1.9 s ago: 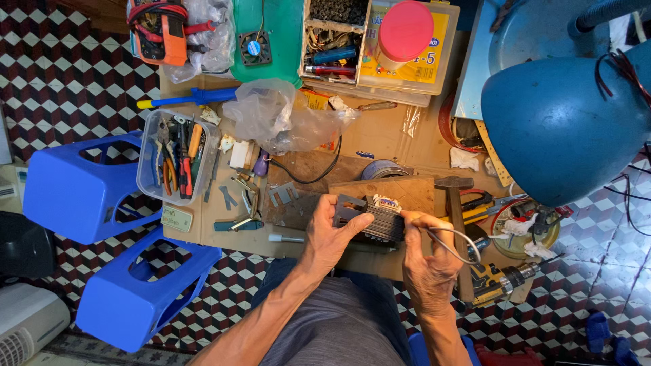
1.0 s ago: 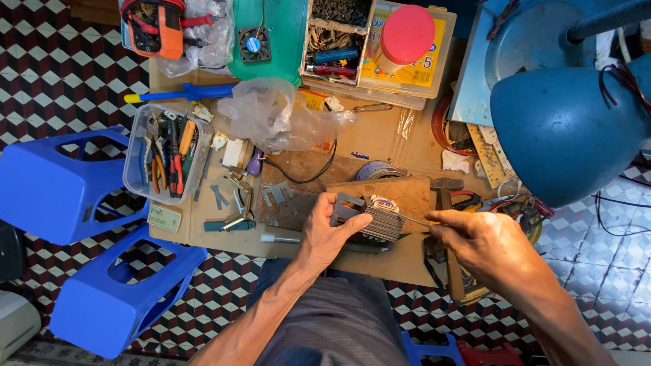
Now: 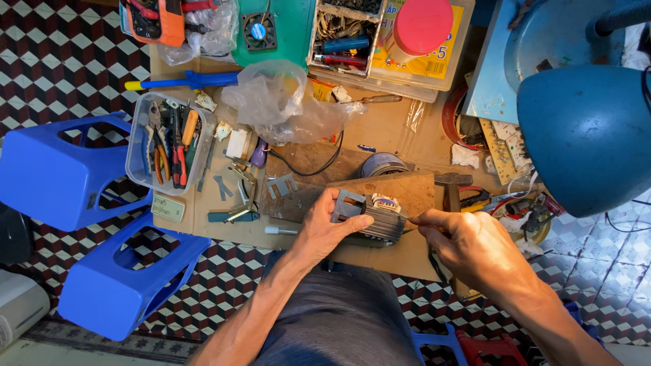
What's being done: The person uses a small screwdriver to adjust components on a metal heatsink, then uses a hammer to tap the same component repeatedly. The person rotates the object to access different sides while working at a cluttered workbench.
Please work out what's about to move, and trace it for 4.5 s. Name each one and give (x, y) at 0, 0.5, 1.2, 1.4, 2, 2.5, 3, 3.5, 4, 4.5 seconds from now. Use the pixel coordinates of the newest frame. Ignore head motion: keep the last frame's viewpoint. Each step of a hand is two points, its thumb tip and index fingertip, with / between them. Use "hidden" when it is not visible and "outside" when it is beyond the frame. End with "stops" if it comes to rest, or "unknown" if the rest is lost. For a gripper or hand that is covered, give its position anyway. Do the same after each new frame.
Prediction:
ribbed metal transformer block (heatsink): (384, 219) (387, 211) (401, 191) (400, 188) (396, 188) (397, 192) (391, 193) stops
gray E-shaped metal plate: (349, 205) (353, 190) (366, 173) (365, 170) (356, 162) (413, 170) (410, 178) (414, 178) (413, 180) (409, 182)
thin metal screwdriver tool with loop handle: (407, 218) (411, 213) (424, 194) stops
left hand: (368, 219)/(354, 198) (374, 203)/(357, 184) (387, 183)/(374, 168) (385, 182)/(373, 169) (362, 162)/(360, 159) (408, 172)/(406, 163) (401, 176)/(406, 169) (401, 173)/(408, 168) (400, 177)/(409, 171) (395, 177)/(404, 171)
right hand: (423, 231)/(421, 221) (427, 228)/(425, 221) (438, 208)/(433, 201) (436, 212)/(430, 201) (434, 212)/(429, 200) (435, 212)/(430, 197) (434, 208)/(430, 200) (435, 207)/(431, 203) stops

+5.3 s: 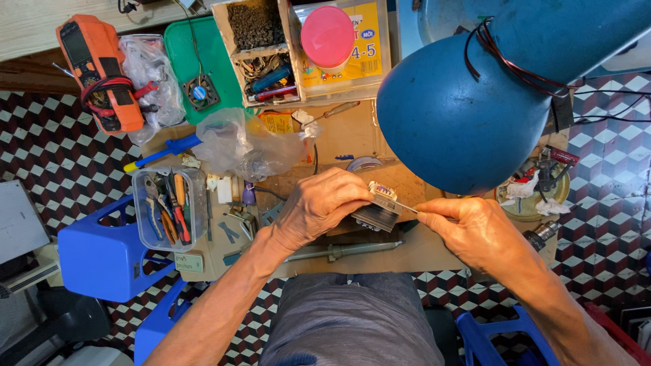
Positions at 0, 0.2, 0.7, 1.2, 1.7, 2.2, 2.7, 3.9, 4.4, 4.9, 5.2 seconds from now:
left hand: (364, 207)/(366, 195) (362, 207)/(366, 197) (359, 207)/(364, 195) (358, 205)/(365, 193) (361, 203)/(366, 191) (366, 204)/(370, 193) (362, 202)/(374, 194) (370, 201)/(376, 198) stops

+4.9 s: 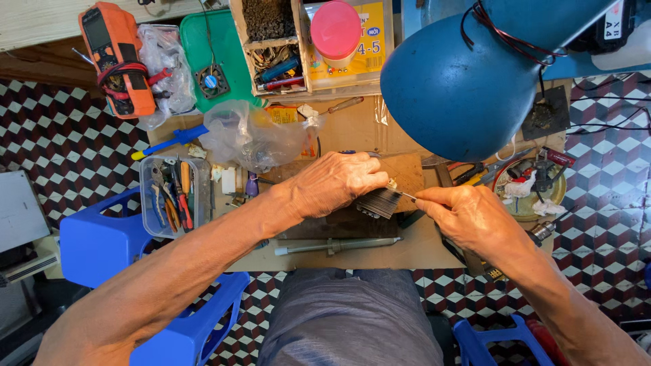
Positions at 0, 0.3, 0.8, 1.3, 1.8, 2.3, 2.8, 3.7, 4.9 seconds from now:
left hand: (365, 187)/(377, 183) (359, 190)/(374, 185) (358, 191)/(364, 186) (357, 189)/(375, 176) (352, 191)/(373, 179) (366, 189)/(388, 177) (369, 186)/(392, 171) (403, 219)/(354, 177) (401, 213)/(359, 156)
right hand: (421, 201)/(421, 195) (421, 199)/(421, 195) (420, 200)/(416, 196) (415, 199)/(407, 191) (417, 199)/(416, 202) (413, 198)/(416, 201) (417, 195)/(404, 191) (427, 202)/(425, 196) (416, 213)/(413, 221)

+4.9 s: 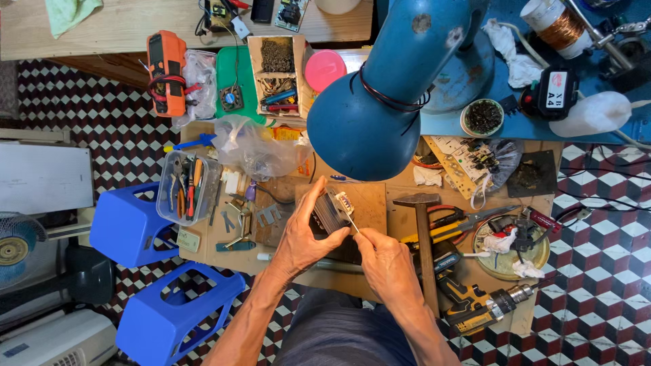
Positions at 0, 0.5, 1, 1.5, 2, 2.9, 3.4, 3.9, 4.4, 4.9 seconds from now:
left hand: (346, 231)/(320, 175) (343, 220)/(326, 175) (344, 218)/(326, 176) (343, 219)/(325, 178) (343, 220)/(326, 180) (345, 226)/(320, 174) (352, 229)/(324, 187) (348, 228)/(323, 189) (347, 225)/(325, 184) (348, 225)/(327, 184)

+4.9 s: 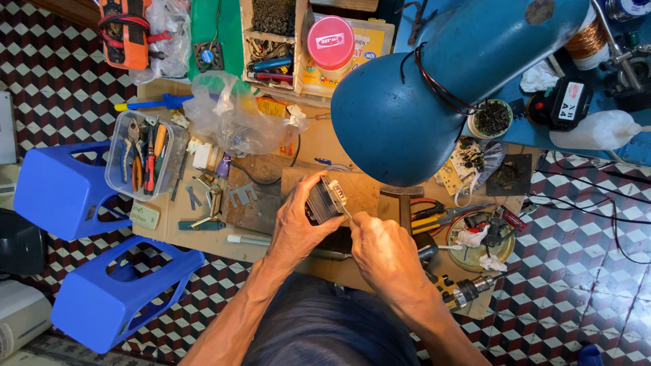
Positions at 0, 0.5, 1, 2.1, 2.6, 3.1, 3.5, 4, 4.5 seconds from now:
right hand: (354, 221)/(358, 232) (356, 225)/(354, 224) (351, 241)/(350, 232) (353, 221)/(359, 224) (352, 224)/(355, 226) (355, 229)/(357, 230) (352, 233)/(353, 222) (352, 222)/(356, 224) (355, 239)/(352, 214)

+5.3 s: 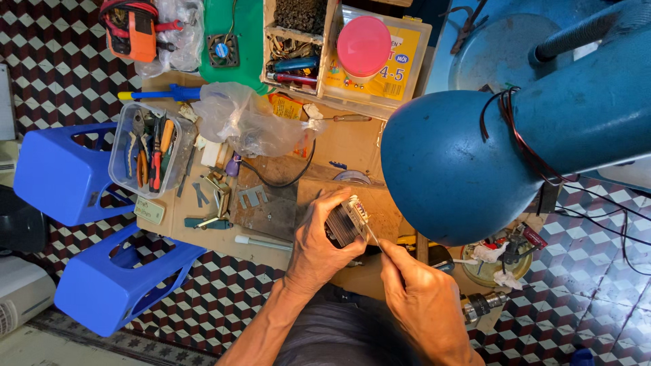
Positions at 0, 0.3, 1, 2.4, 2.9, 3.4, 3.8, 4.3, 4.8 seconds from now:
ribbed metal transformer block (heatsink): (347, 222) (344, 222) (351, 229) (344, 229) (347, 227) (345, 226) (345, 232) (355, 239) (356, 220)
hammer with wooden handle: (422, 250) (422, 250) (429, 227) (363, 282) (360, 285) (366, 276) (376, 276) (453, 302) (434, 257)
left hand: (361, 234)/(343, 195) (363, 234)/(343, 193) (371, 238)/(346, 200) (366, 241)/(340, 210) (365, 240)/(342, 206) (364, 238)/(342, 206) (363, 249)/(340, 208) (377, 251)/(353, 210) (373, 235)/(353, 188)
right hand: (384, 260)/(384, 241) (391, 259)/(391, 240) (419, 253)/(434, 226) (371, 294)/(378, 264) (367, 294)/(374, 269) (371, 292)/(382, 265) (378, 294)/(389, 264) (447, 309)/(467, 286) (454, 236)/(463, 230)

